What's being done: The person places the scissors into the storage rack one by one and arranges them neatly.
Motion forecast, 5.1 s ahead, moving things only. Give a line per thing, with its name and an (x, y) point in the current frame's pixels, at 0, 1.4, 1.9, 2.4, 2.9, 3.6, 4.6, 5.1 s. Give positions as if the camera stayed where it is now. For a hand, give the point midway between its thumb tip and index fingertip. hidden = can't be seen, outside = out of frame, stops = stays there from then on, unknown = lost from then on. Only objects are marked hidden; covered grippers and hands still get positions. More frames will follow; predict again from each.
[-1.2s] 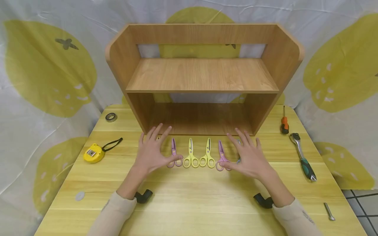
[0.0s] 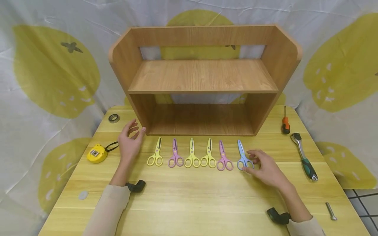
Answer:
blue scissors: (243, 157) (241, 152) (230, 133) (212, 100) (187, 78) (156, 73) (149, 77) (148, 76)
right hand: (242, 161) (241, 158) (232, 141) (214, 109) (185, 84) (152, 76) (146, 80) (167, 88)

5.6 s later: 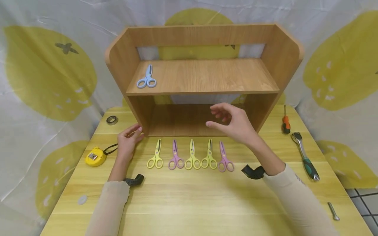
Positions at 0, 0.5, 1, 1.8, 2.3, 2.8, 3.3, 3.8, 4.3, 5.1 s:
pink scissors: (224, 158) (224, 158) (224, 158) (224, 158) (225, 159) (228, 158) (230, 151) (225, 138) (209, 103) (178, 74)
right hand: (205, 117) (228, 142) (230, 156) (224, 169) (226, 167) (228, 164) (232, 156) (228, 145) (211, 111) (177, 78)

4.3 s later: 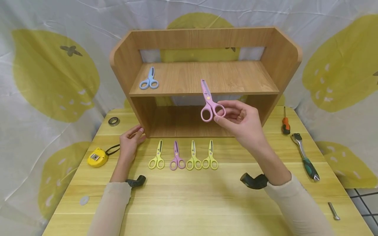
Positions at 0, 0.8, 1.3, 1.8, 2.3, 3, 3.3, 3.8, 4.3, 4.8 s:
pink scissors: (210, 103) (180, 75) (172, 76) stops
right hand: (213, 112) (179, 79) (170, 78) (169, 81) (170, 83) (193, 95) (207, 114) (224, 136) (223, 151) (215, 158)

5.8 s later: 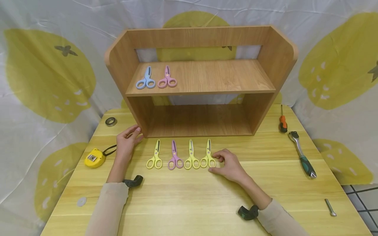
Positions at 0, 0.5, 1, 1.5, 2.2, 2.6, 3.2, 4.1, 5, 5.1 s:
yellow scissors: (208, 155) (210, 154) (211, 154) (212, 146) (214, 111) (211, 84) (199, 72) (190, 76) stops
right hand: (207, 164) (209, 161) (211, 159) (213, 154) (217, 121) (213, 92) (198, 76) (189, 79) (200, 85) (205, 92)

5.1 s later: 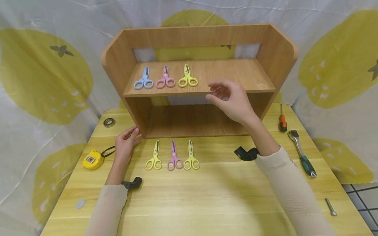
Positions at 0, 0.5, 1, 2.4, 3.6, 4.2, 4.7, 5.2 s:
yellow scissors: (191, 157) (191, 157) (191, 157) (191, 156) (198, 153) (206, 134) (219, 97) (217, 75)
right hand: (204, 92) (208, 135) (202, 151) (191, 165) (199, 159) (209, 141) (222, 106) (217, 80)

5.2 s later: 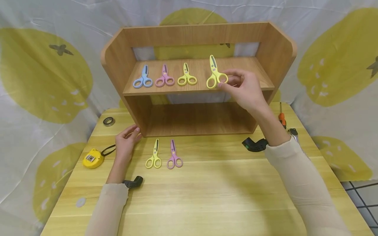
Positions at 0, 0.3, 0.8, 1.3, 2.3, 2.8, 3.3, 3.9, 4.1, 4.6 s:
yellow scissors: (216, 73) (215, 69) (209, 74) stops
right hand: (216, 78) (215, 73) (209, 76) (208, 80) (212, 108) (192, 140) (182, 153) (176, 159) (174, 161) (172, 164)

